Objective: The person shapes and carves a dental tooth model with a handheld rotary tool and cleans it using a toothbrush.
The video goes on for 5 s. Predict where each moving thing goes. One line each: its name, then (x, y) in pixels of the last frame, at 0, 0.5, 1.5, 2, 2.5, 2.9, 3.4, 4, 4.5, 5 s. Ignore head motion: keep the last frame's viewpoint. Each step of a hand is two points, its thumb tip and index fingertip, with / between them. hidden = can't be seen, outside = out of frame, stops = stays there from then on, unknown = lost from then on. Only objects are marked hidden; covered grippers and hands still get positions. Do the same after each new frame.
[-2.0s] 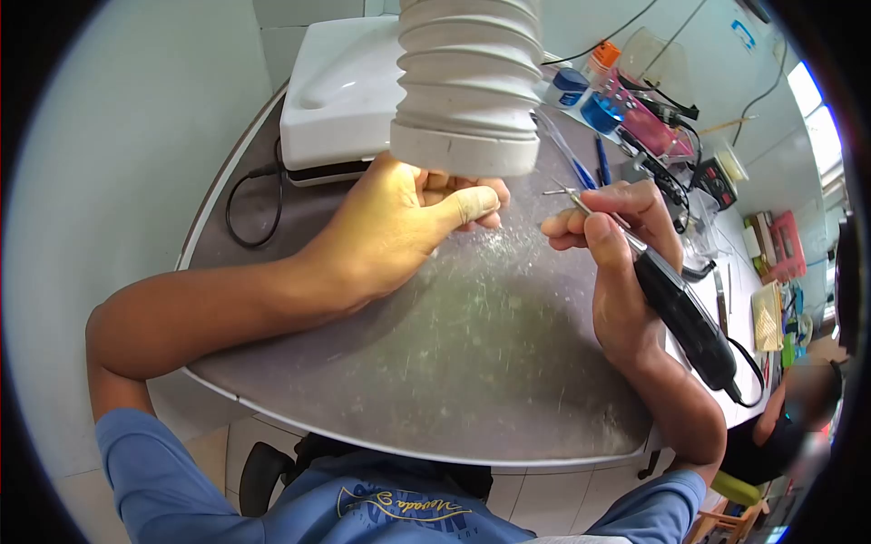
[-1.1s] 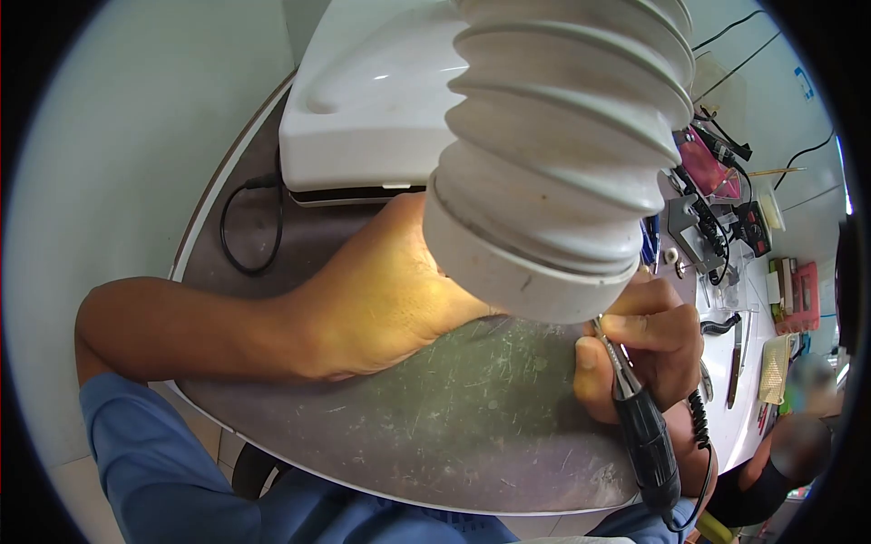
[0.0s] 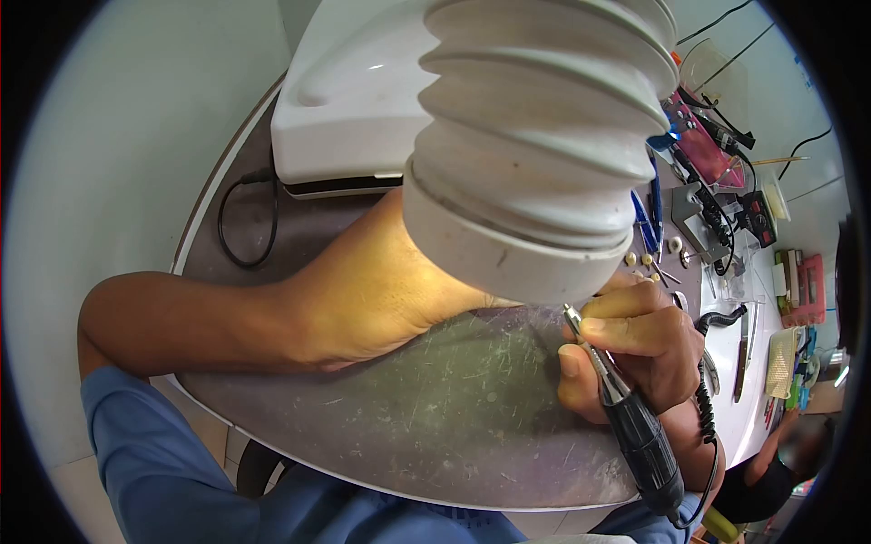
black handheld rotary tool: (631, 424) (628, 421) (638, 421) (737, 385) (678, 415) (649, 416) (632, 412) stops
clear and blue toothbrush: (637, 208) (637, 208) (637, 208) (637, 208) (637, 208) (637, 208) (637, 208) (711, 284) (636, 342) (668, 378)
small ivory tooth model: hidden hidden hidden hidden (557, 335) (559, 331) (553, 272) (549, 277) (551, 277) (555, 283)
left hand: (540, 286)/(535, 204) (536, 285)/(538, 214) (537, 284)/(538, 204) (553, 311)/(557, 303) (556, 350)/(566, 318) (560, 341)/(568, 321) (557, 273)/(569, 260) (556, 288)/(563, 270) (559, 294)/(565, 267) (559, 296)/(567, 273)
right hand: (548, 348)/(592, 325) (549, 342)/(590, 319) (556, 356)/(601, 319) (703, 378)/(692, 365) (659, 419)/(678, 385) (634, 415)/(643, 394) (690, 234)/(693, 226) (719, 296)/(720, 249) (631, 348)/(652, 307) (678, 385)/(693, 361)

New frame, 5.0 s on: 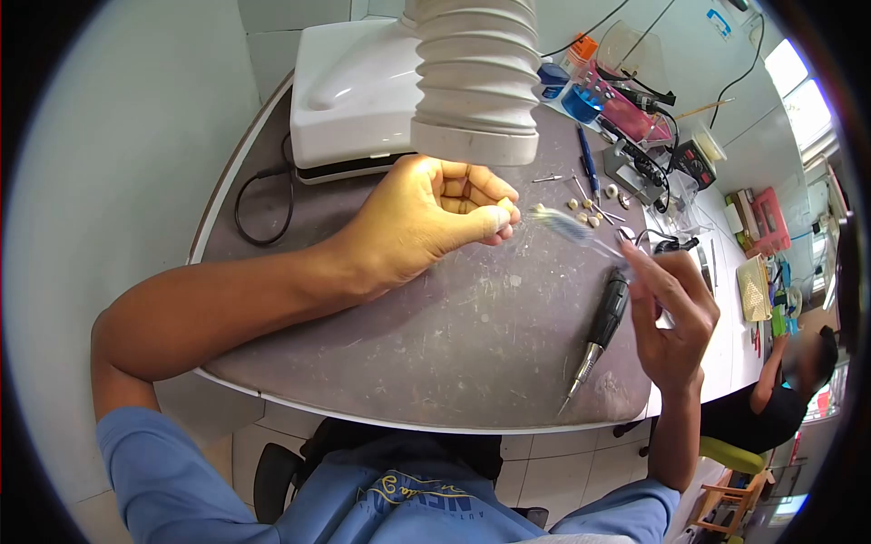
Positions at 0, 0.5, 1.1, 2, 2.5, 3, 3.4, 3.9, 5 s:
clear and blue toothbrush: (615, 257) (606, 254) (611, 235) (586, 241) (601, 230) (615, 227) (599, 233) (569, 234) (596, 255)
left hand: (511, 210)/(514, 200) (510, 219)/(513, 212) (505, 197)/(517, 194) (504, 196)/(517, 195) (508, 199)/(519, 199) (507, 190)/(518, 190) (511, 205)/(515, 190) (515, 228)/(518, 211) (513, 233)/(516, 218)
right hand: (633, 276)/(630, 240) (623, 268)/(616, 232) (626, 247)/(617, 215) (610, 263)/(593, 225) (621, 256)/(608, 214) (632, 251)/(622, 213) (620, 264)/(609, 219) (598, 262)/(573, 221) (623, 271)/(608, 235)

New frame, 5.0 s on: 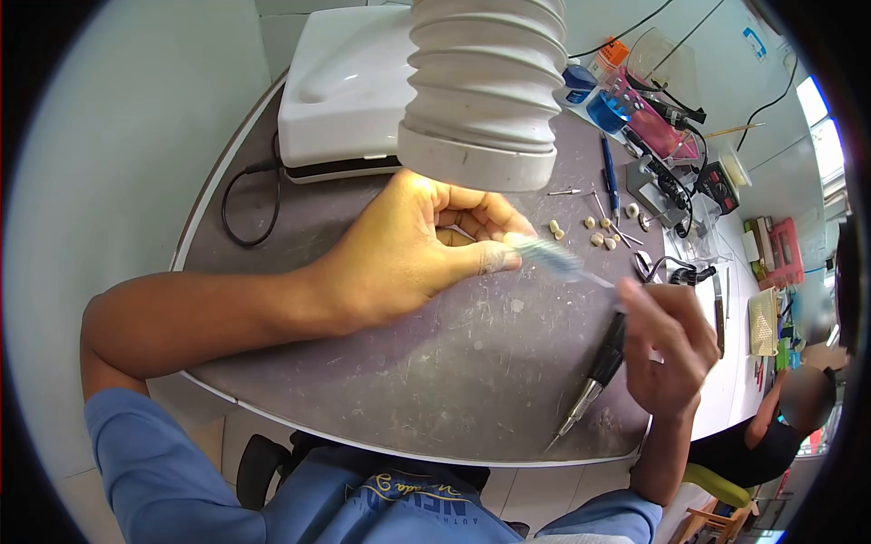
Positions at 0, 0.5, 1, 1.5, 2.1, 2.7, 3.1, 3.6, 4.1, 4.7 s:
black handheld rotary tool: (608, 354) (608, 354) (608, 354) (608, 354) (617, 341) (710, 319) (725, 298) (685, 271) (644, 293) (632, 326)
clear and blue toothbrush: (610, 287) (649, 251) (598, 158) (581, 174) stops
small ivory tooth model: (513, 241) (516, 229) (517, 224) (524, 245) (533, 245) (530, 290) (522, 270) (516, 237) (511, 223) (502, 217)
left hand: (519, 259)/(525, 240) (517, 242)/(530, 230) (527, 232)/(526, 228) (528, 251)/(533, 243) (538, 251)/(539, 235) (527, 302)/(533, 281) (519, 281)/(529, 267) (517, 243)/(526, 232) (511, 226)/(520, 207) (506, 221)/(510, 205)
right hand: (637, 309)/(627, 273) (665, 269)/(665, 233) (616, 158)/(611, 139) (656, 296)/(675, 335) (611, 339)/(624, 371) (728, 310)/(697, 303) (746, 261)/(715, 264) (683, 229)/(620, 188) (567, 245)/(586, 221) (540, 274)/(569, 247)

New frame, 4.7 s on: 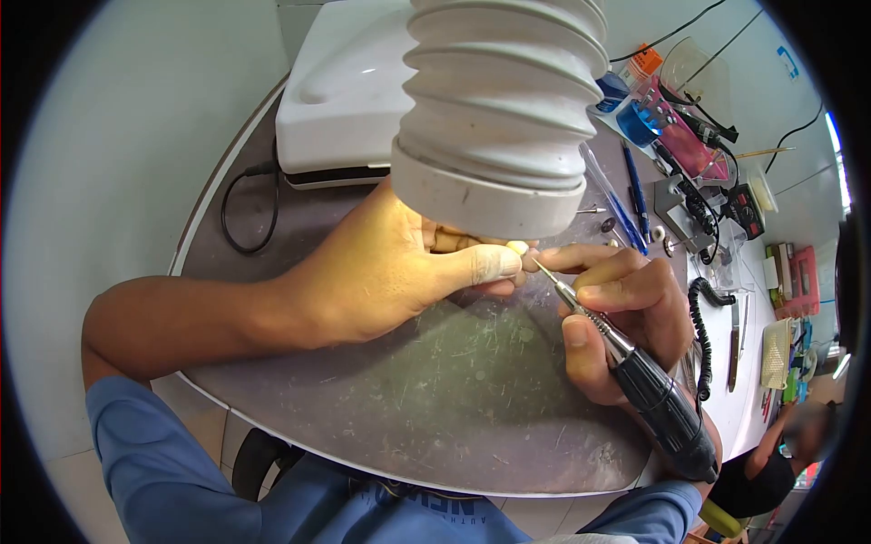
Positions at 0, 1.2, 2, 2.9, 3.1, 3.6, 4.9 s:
black handheld rotary tool: (645, 385) (654, 360) (655, 355) (660, 353) (660, 351) (655, 361) (667, 362)
small ivory tooth model: (517, 248) (525, 277) (526, 272) (526, 275) (524, 278) (527, 277) (519, 279)
left hand: (521, 254)/(527, 232) (525, 292)/(528, 268) (526, 285)/(529, 262) (523, 284)/(528, 272) (519, 290)/(528, 272) (520, 289)/(528, 272) (523, 288)/(520, 275)
right hand: (554, 315)/(589, 287) (561, 319)/(580, 286) (572, 311)/(588, 288) (574, 310)/(586, 285) (573, 311)/(583, 286) (573, 314)/(579, 289) (577, 324)/(587, 308)

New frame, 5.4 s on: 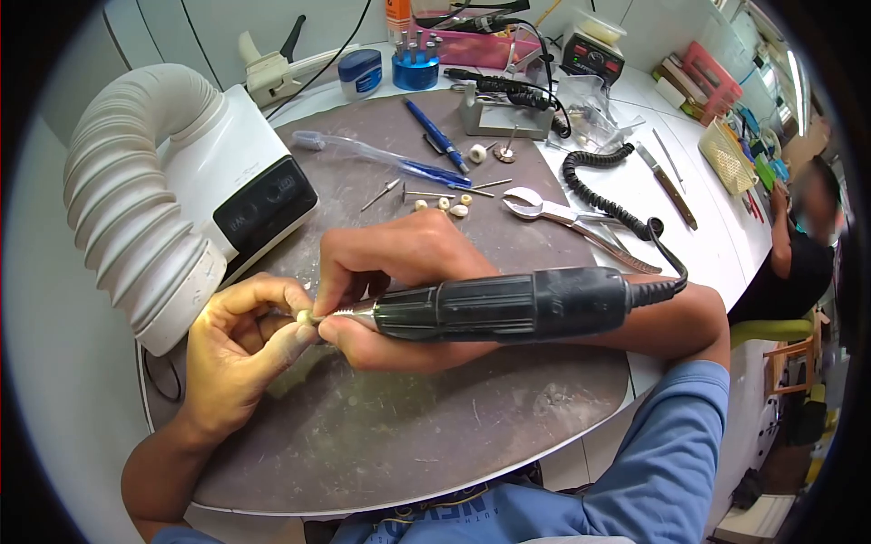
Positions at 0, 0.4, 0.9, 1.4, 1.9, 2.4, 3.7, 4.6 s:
black handheld rotary tool: (463, 310) (468, 305) (441, 298) (462, 288) (445, 292) (435, 295) (461, 296) (461, 303)
small ivory tooth model: (306, 318) (306, 315) (308, 309) (303, 296) (302, 300) (301, 303) stops
left hand: (306, 324)/(306, 299) (308, 329)/(302, 295) (306, 324)/(303, 295) (298, 313)/(300, 285) (300, 314)/(298, 285) (300, 315)/(297, 289) (298, 315)/(290, 287) (295, 309)/(305, 302)
right hand: (341, 326)/(344, 303) (341, 326)/(347, 301) (344, 308)/(343, 293) (351, 300)/(360, 283) (349, 297)/(355, 279) (338, 306)/(338, 287) (349, 321)/(352, 293) (332, 325)/(333, 301)

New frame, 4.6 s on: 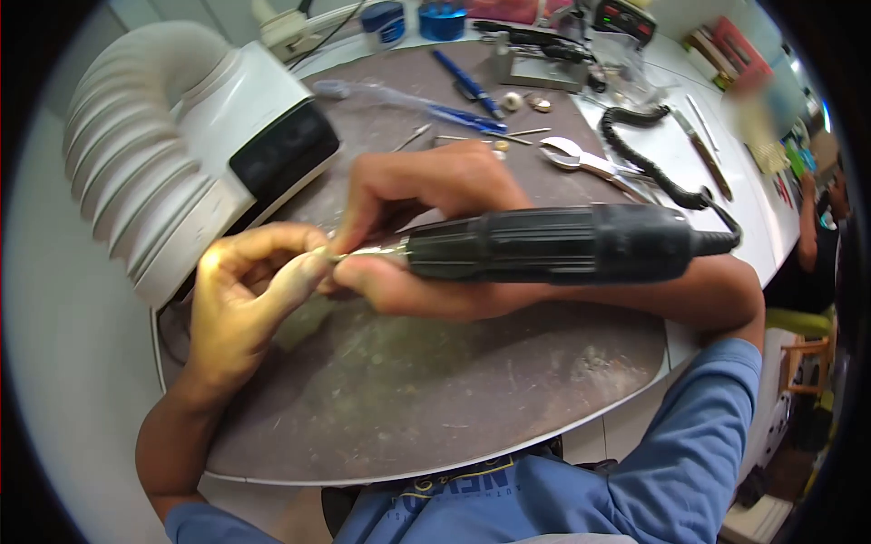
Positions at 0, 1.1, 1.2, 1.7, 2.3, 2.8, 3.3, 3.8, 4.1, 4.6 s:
black handheld rotary tool: (504, 246) (483, 249) (483, 247) (483, 241) (494, 230) (491, 225) (485, 245) (487, 227) (485, 227) (482, 248)
left hand: (318, 255)/(329, 249) (322, 260)/(326, 235) (318, 256)/(327, 232) (321, 247)/(336, 246) (326, 252)/(339, 248) (322, 253)/(331, 233) (313, 248)/(322, 227) (319, 246)/(331, 237) (317, 244)/(329, 231) (311, 246)/(318, 223)
right hand: (358, 269)/(360, 243) (369, 264)/(371, 234) (372, 261)/(371, 234) (368, 260)/(367, 234) (366, 253)/(374, 235) (363, 243)/(373, 227) (367, 254)/(367, 234) (361, 246)/(365, 224) (362, 250)/(367, 228) (363, 262)/(361, 231)

